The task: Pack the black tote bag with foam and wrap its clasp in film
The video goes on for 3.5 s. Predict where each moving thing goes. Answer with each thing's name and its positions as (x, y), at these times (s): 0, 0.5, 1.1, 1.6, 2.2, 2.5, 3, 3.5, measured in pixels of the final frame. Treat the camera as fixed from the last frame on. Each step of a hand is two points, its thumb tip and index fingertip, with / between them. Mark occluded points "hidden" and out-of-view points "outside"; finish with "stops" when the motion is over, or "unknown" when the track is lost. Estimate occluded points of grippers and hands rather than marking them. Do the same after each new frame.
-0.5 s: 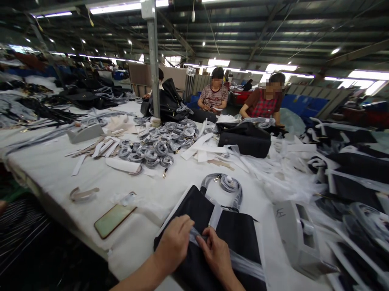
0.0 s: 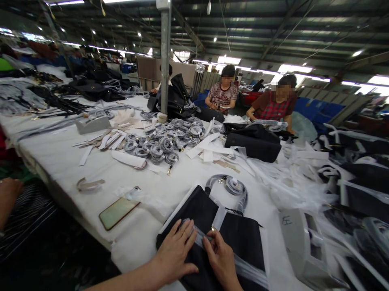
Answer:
long translucent film strip: (227, 259) (223, 251) stops
short clear film piece: (145, 200) (145, 200) (145, 200) (150, 198) (194, 216) (198, 219) (208, 229) (226, 258)
left hand: (198, 269)/(198, 228) (197, 263)/(197, 225) (162, 211)/(158, 212) (175, 206)/(174, 209) (208, 232)/(215, 219) (212, 238)/(217, 224) (217, 250)/(225, 232) (219, 259)/(232, 241)
right hand: (205, 237)/(208, 237) (195, 249)/(193, 230) (193, 251)/(192, 229) (193, 251)/(192, 229) (194, 256)/(193, 230) (196, 256)/(192, 232) (234, 254)/(224, 250) (248, 262)/(260, 251)

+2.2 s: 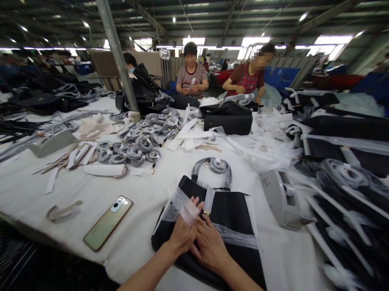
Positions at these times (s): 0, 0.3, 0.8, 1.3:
short clear film piece: (185, 206) (192, 206) (204, 214) (225, 235)
left hand: (198, 218)/(202, 203) (204, 221)/(207, 207) (211, 230)/(215, 211) (214, 237)/(221, 218)
right hand: (190, 243)/(185, 220) (192, 243)/(184, 222) (224, 229)/(214, 228) (235, 232)/(246, 217)

